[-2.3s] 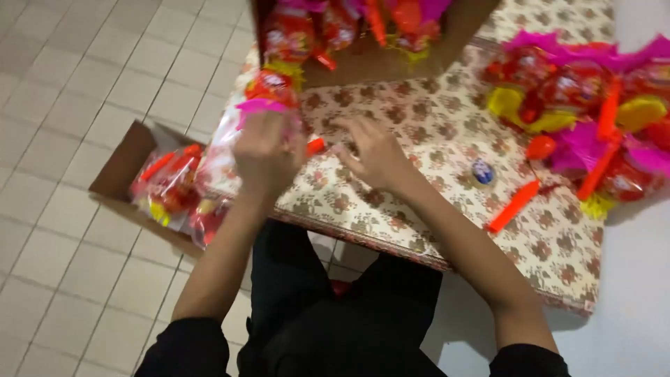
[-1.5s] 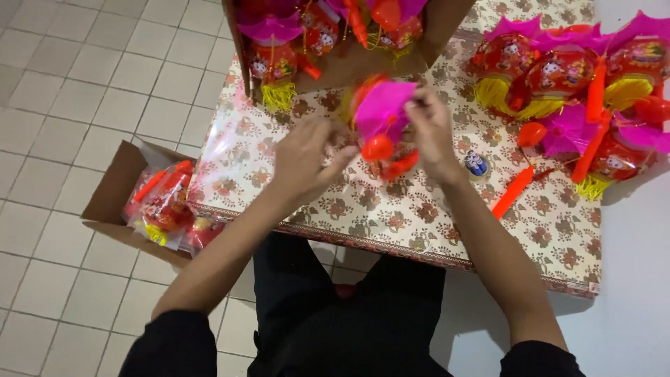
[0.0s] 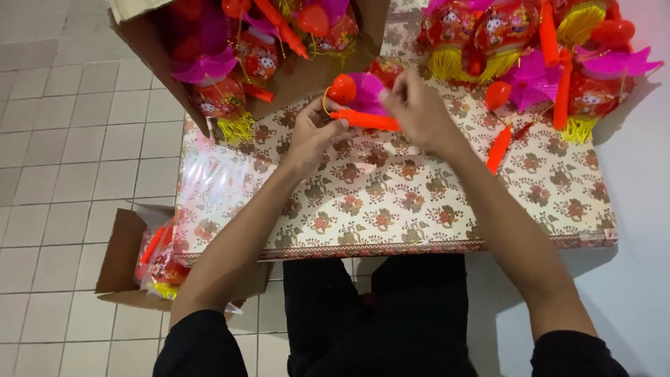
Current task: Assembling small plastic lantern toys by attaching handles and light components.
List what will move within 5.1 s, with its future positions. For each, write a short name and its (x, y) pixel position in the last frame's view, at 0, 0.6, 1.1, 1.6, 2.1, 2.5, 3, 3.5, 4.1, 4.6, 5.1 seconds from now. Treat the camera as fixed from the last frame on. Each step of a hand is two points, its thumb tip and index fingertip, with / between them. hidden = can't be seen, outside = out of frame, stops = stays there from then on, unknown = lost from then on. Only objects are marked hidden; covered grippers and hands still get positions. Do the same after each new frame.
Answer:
orange tube lantern handle: (371, 121) (374, 128) (382, 127) (382, 124) (380, 124) (374, 125) (376, 127) (377, 128) (374, 131) (357, 125) (368, 139)
blue and white battery: (452, 137) (452, 137) (452, 137) (452, 137) (452, 137) (452, 137) (452, 137) (452, 137) (452, 137) (445, 131) (413, 111)
blue and white battery: (449, 143) (449, 143) (449, 143) (449, 143) (449, 143) (449, 143) (449, 143) (449, 143) (449, 143) (443, 136) (412, 120)
left hand: (348, 122)/(344, 112) (373, 120)/(369, 125) (366, 124)/(369, 106) (367, 122)/(364, 113) (364, 122)/(363, 104) (354, 116)/(351, 119) (353, 112)/(348, 123) (334, 103)/(335, 122) (371, 158)/(366, 143) (365, 139)/(369, 131) (382, 146)/(376, 145)
right hand: (384, 95)/(392, 101) (367, 133)/(371, 126) (374, 130)/(378, 120) (375, 125)/(382, 113) (375, 129)/(377, 110) (368, 132)/(370, 114) (373, 130)/(375, 118) (375, 131)/(378, 120) (364, 138)/(374, 122) (429, 158)/(444, 134) (410, 110)/(406, 108)

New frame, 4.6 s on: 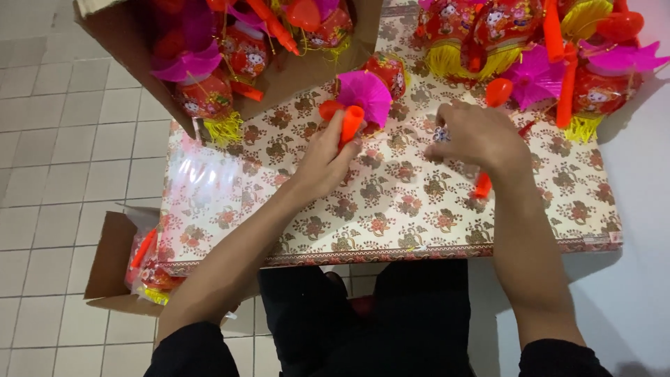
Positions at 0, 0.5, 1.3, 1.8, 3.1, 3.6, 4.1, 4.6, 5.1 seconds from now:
orange tube lantern handle: (350, 127) (362, 141) (362, 144) (364, 146) (359, 142) (371, 136) (427, 113) (376, 134) (369, 141)
blue and white battery: (443, 132) (408, 111) (388, 130) hidden hidden hidden hidden hidden hidden
blue and white battery: (441, 137) (407, 121) (388, 144) (398, 130) (391, 129) (389, 130) (436, 76) (361, 127) hidden
left hand: (358, 141)/(362, 133) (376, 149)/(370, 147) (374, 151)/(375, 133) (377, 158)/(376, 135) (372, 150)/(373, 130) (355, 143)/(372, 120) (324, 152)/(330, 154) (353, 140)/(354, 109) (349, 150)/(356, 138)
right hand: (426, 160)/(442, 135) (406, 110)/(402, 108) (400, 130)/(387, 120) (394, 128)/(415, 116) (391, 130)/(401, 121) (370, 145)/(372, 119) (440, 87)/(417, 81) (367, 142)/(367, 126) (366, 147)/(369, 140)

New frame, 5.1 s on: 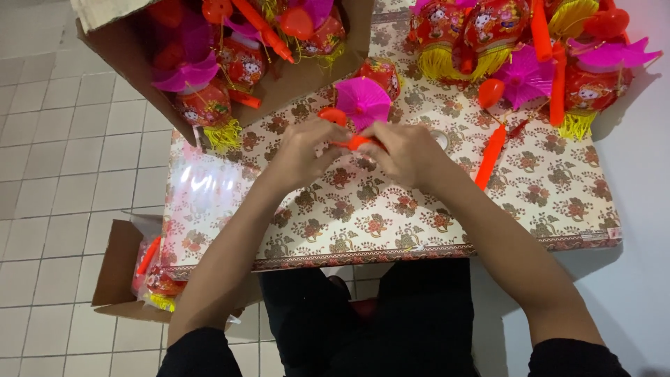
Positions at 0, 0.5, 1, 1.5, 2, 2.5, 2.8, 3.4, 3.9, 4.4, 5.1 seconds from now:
red toy lantern with pink roof: (370, 92) (370, 92) (370, 92) (370, 92) (370, 92) (370, 92) (370, 92) (370, 92) (361, 141) (364, 140) (349, 155)
orange tube lantern handle: (363, 143) (372, 146) (374, 140) (373, 135) (369, 132) (361, 134) (372, 139) (381, 156) (404, 126) (410, 108) (402, 105)
left hand: (344, 153)/(351, 141) (347, 149)/(353, 138) (345, 146)/(350, 136) (344, 140)/(346, 132) (342, 135)/(343, 126) (348, 139)/(347, 130) (347, 138)/(347, 129) (358, 155)/(363, 147) (307, 128)/(330, 87) (358, 164)/(358, 106) (355, 138)/(349, 125)
right hand: (360, 150)/(363, 143) (369, 154)/(365, 134) (364, 155)/(368, 131) (364, 148)/(368, 123) (361, 143)/(365, 127) (360, 138)/(363, 128) (352, 158)/(364, 126) (372, 133)/(358, 157) (415, 111)/(383, 133) (427, 97)/(391, 110) (403, 94)/(384, 85)

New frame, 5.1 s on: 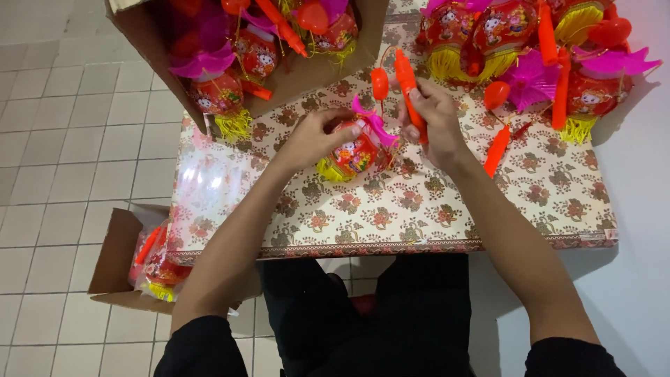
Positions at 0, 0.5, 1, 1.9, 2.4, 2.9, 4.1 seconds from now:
red toy lantern with pink roof: (358, 148) (346, 102) (348, 103) (321, 107) (301, 104) stops
orange tube lantern handle: (411, 101) (414, 85) (418, 79) (395, 107) (374, 122) (374, 131) (382, 131)
left hand: (366, 130)/(358, 119) (319, 94)/(332, 98) (319, 97)/(331, 94) (324, 121)/(325, 83) (370, 128)/(370, 93) (365, 132)/(356, 122) (372, 138)/(359, 122)
right hand: (413, 90)/(395, 81) (417, 84)/(399, 81) (425, 86)/(403, 97) (395, 121)/(395, 107) (389, 122)/(392, 135) (373, 131)/(376, 119) (375, 134)/(380, 129)

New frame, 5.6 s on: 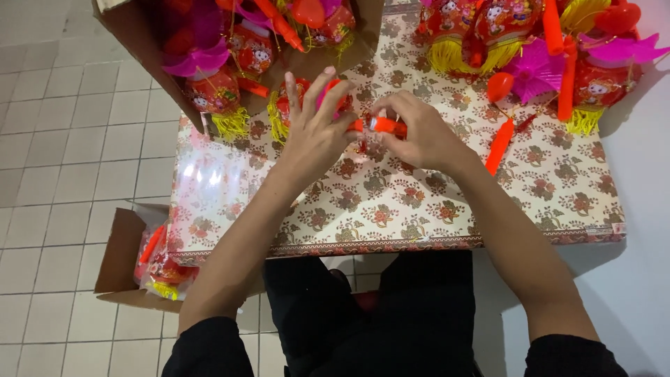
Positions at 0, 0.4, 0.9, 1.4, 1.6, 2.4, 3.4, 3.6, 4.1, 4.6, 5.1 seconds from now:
orange tube lantern handle: (390, 127) (427, 117) (383, 129) (373, 125) (371, 123) (371, 122) (479, 108) (475, 111) (464, 120) (493, 55) (416, 120)
blue and white battery: (373, 124) (375, 119) (379, 113) (386, 109) (451, 78) (443, 126) (436, 125) stops
left hand: (367, 134)/(352, 120) (367, 132)/(353, 116) (392, 163)/(393, 139) (386, 154)/(379, 138) (386, 151)/(384, 136) (386, 153)/(382, 139) (387, 155)/(379, 145) (388, 156)/(379, 145) (388, 157)/(380, 147) (388, 156)/(383, 141) (376, 138)/(370, 116)
right hand: (380, 137)/(373, 115) (411, 101)/(407, 104) (388, 109)/(380, 106) (386, 109)/(387, 95) (465, 50)/(450, 54) (441, 122)/(440, 108) (468, 120)/(456, 104) (476, 124)/(473, 109) (463, 128)/(448, 129) (492, 56)/(479, 47) (401, 127)/(397, 114)

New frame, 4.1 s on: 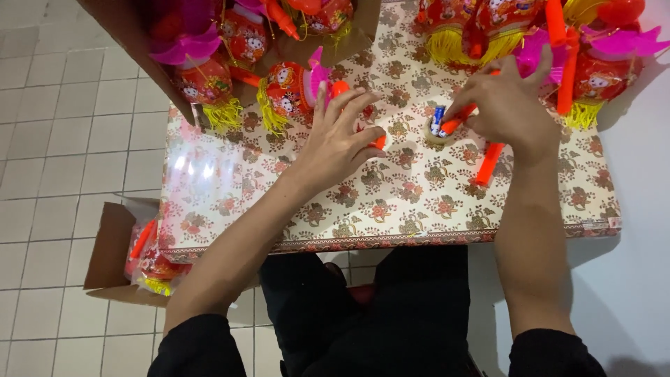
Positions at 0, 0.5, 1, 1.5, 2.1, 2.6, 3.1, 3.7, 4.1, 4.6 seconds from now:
red toy lantern with pink roof: (293, 89) (293, 89) (293, 89) (293, 89) (293, 89) (293, 89) (293, 89) (315, 103) (307, 104) (329, 94)
orange tube lantern handle: (463, 113) (495, 46) (416, 113) (383, 125) (386, 118) (372, 118) (369, 118) (393, 123) (394, 104) (399, 86)
left hand: (386, 151)/(377, 140) (386, 150)/(381, 135) (374, 131)/(368, 108) (370, 132)/(370, 112) (362, 122)/(358, 104) (357, 120)/(355, 99) (350, 107)/(353, 107) (308, 77)/(306, 37) (296, 135)/(305, 55) (340, 115)/(310, 76)
right hand: (462, 121)/(447, 122) (494, 47)/(481, 38) (400, 120)/(397, 107) (396, 114)/(399, 132) (371, 126)/(373, 102) (363, 126)/(368, 103) (364, 125)/(367, 106) (391, 94)/(374, 102) (396, 87)/(375, 103) (387, 103)/(404, 63)

